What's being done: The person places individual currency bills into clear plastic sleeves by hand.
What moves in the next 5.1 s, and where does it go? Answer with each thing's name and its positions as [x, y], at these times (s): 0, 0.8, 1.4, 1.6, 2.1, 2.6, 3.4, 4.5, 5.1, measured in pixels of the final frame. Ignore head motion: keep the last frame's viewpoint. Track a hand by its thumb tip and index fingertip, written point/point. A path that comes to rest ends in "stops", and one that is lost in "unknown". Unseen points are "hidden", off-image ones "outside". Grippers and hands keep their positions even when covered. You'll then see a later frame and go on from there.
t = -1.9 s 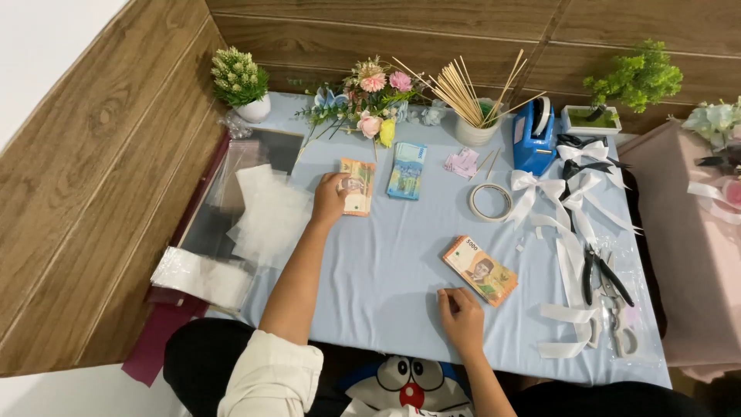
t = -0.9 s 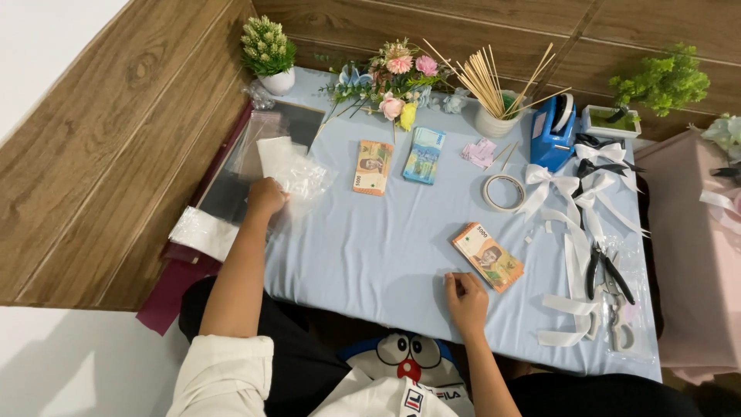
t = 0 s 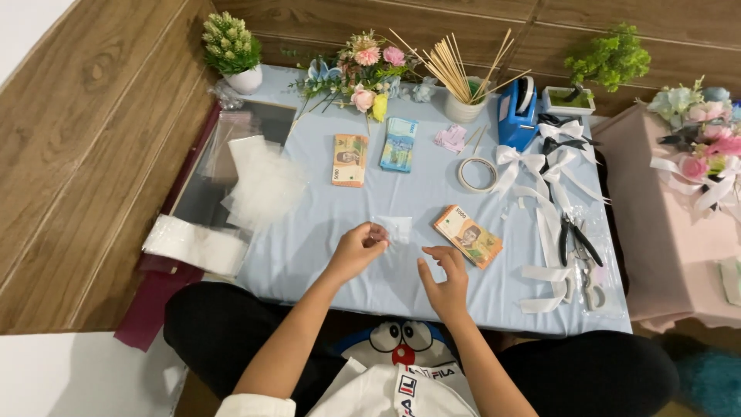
clear plastic sleeve: [393, 232] [395, 240] [402, 241] [404, 240] [397, 246] [392, 270] [393, 267] [381, 244] [380, 249]
left hand: [384, 246]/[387, 235] [392, 246]/[391, 248] [397, 246]/[395, 243] [391, 247]/[394, 243] [391, 252]/[394, 250] [397, 255]/[400, 255] [380, 271]/[378, 261] [380, 249]/[384, 224] [380, 249]/[383, 229]
right hand: [421, 259]/[423, 250] [397, 255]/[408, 238] [403, 260]/[411, 245] [408, 258]/[413, 246] [397, 260]/[401, 250] [406, 257]/[403, 255] [437, 250]/[433, 250] [386, 273]/[385, 264] [465, 235]/[477, 221]

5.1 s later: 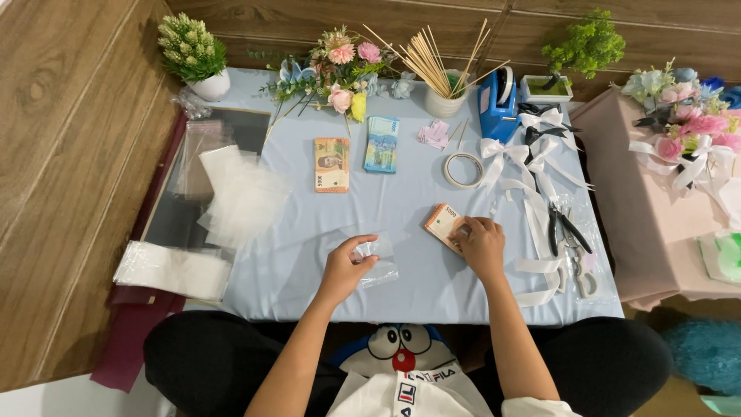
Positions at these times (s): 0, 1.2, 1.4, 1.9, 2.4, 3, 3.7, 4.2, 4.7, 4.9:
clear plastic sleeve: [373, 259] [355, 233] [356, 235] [366, 240] [366, 236] [370, 238] [375, 240] [379, 245] [381, 252] [382, 253]
orange 5000 rupiah bill: [453, 228] [391, 278] [389, 275] [383, 283] [389, 285] [392, 284] [393, 286] [390, 280] stops
left hand: [373, 260]/[375, 239] [359, 239]/[350, 222] [362, 240]/[353, 224] [372, 245]/[363, 224] [377, 249]/[369, 230] [379, 253]/[372, 231] [382, 254]/[375, 230] [388, 257]/[381, 230] [390, 257]/[383, 231] [385, 254]/[372, 234]
right hand: [457, 235]/[468, 219] [400, 268]/[399, 268] [397, 266]/[397, 264] [387, 271]/[388, 267] [391, 273]/[392, 267] [390, 275]/[393, 266] [390, 277]/[393, 266] [391, 271]/[395, 259] [393, 267]/[397, 257] [396, 265]/[399, 258]

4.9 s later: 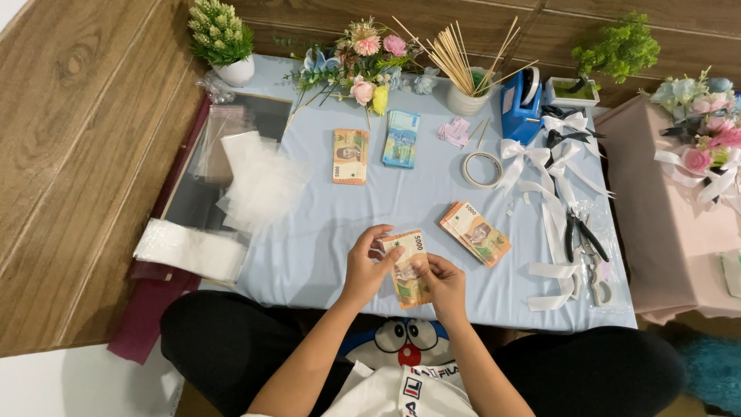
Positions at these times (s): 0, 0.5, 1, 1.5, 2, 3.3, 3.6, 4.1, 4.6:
clear plastic sleeve: [398, 247] [395, 252] [400, 262] [403, 261] [403, 258] [405, 254] [404, 255] [403, 254] [403, 243]
orange 5000 rupiah bill: [409, 269] [406, 266] [406, 271] [406, 266] [406, 261] [407, 256] [407, 258] [408, 258] [407, 249]
left hand: [401, 248]/[390, 228] [393, 260]/[378, 237] [401, 262]/[398, 262] [394, 251]/[392, 250] [402, 254]/[401, 254] [406, 258]/[407, 252] [407, 261]/[408, 255] [411, 264]/[410, 260] [421, 272]/[421, 269]
right hand: [412, 260]/[414, 254] [406, 254]/[409, 252] [405, 261]/[407, 255] [416, 284]/[421, 273] [417, 275]/[421, 269] [423, 278]/[420, 275] [424, 280]/[422, 277] [427, 278]/[432, 273] [424, 274]/[428, 271]

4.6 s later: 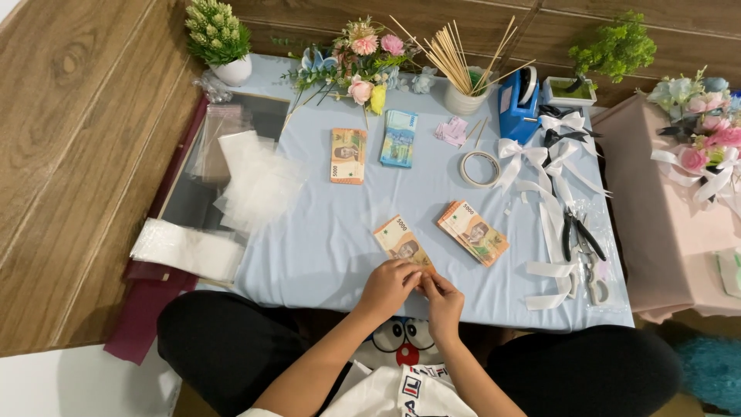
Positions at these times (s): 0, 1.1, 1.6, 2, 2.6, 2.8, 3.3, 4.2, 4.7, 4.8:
clear plastic sleeve: [401, 242] [407, 243] [406, 246] [409, 247] [414, 249] [412, 255] [406, 250] [399, 255] stops
left hand: [419, 271]/[419, 268] [432, 284]/[431, 283] [432, 292]/[434, 289] [434, 295]/[436, 294] [389, 253]/[398, 245] [398, 254]/[402, 256] [404, 266]/[398, 250] [386, 275]/[388, 264] [388, 276]/[392, 248] [389, 276]/[393, 246]
right hand: [422, 273]/[426, 270] [427, 274]/[428, 277] [423, 274]/[422, 274] [425, 271]/[424, 276] [434, 270]/[440, 282] [432, 275]/[435, 283] [423, 270]/[433, 242] [409, 266]/[400, 261] [416, 248]/[409, 238] [416, 248]/[413, 235]

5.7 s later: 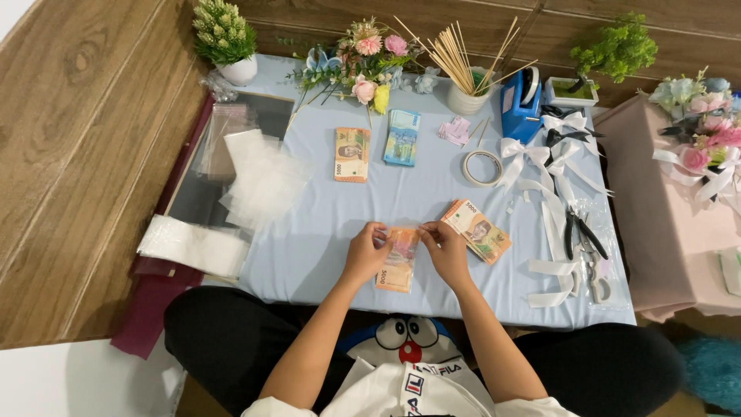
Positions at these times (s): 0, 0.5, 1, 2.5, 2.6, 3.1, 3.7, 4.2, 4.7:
clear plastic sleeve: [398, 256] [398, 237] [410, 256] [400, 252] [401, 255] [419, 284] [355, 181] [364, 155] [356, 161]
orange 5000 rupiah bill: [398, 258] [395, 233] [410, 257] [400, 257] [401, 257] [419, 285] [355, 181] [364, 155] [356, 161]
left hand: [393, 242]/[383, 230] [396, 242]/[387, 233] [397, 236]/[392, 233] [392, 243]/[394, 237] [391, 246]/[395, 244] [411, 257]/[407, 255] [339, 164]/[340, 159] [361, 138]/[361, 124] [360, 147]/[359, 124]
right hand: [420, 232]/[421, 229] [396, 260]/[402, 241] [413, 257]/[414, 242] [421, 244]/[420, 240] [423, 248]/[420, 247] [439, 263]/[438, 264] [447, 255]/[445, 255] stops

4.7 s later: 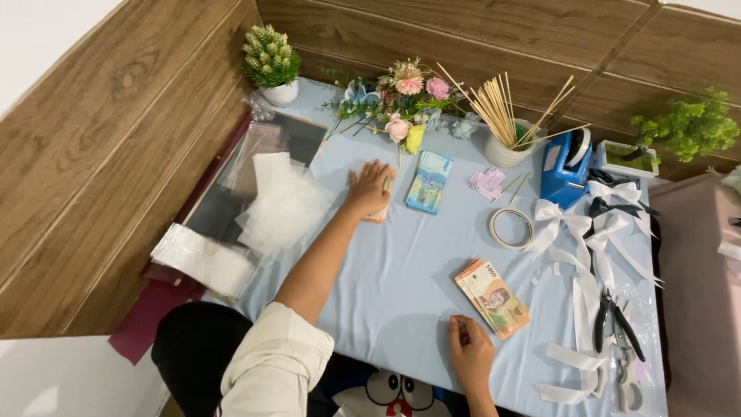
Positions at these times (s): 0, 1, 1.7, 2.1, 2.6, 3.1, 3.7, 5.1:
clear plastic sleeve: hidden [290, 210] [414, 304] [407, 315] [409, 342] [413, 340] [400, 299] [391, 298]
left hand: [384, 189]/[388, 165] [282, 225]/[271, 216] [408, 316]/[407, 308] [412, 328]/[412, 321] [411, 333]/[413, 335] [401, 335]/[401, 334] [383, 298]/[383, 296] [394, 309]/[393, 269]
right hand: [453, 323]/[454, 322] [452, 325]/[452, 323] [413, 336]/[416, 328] [411, 329]/[410, 325] [427, 325]/[424, 327] [456, 320]/[455, 318] [468, 293]/[466, 292] [500, 295]/[506, 287]

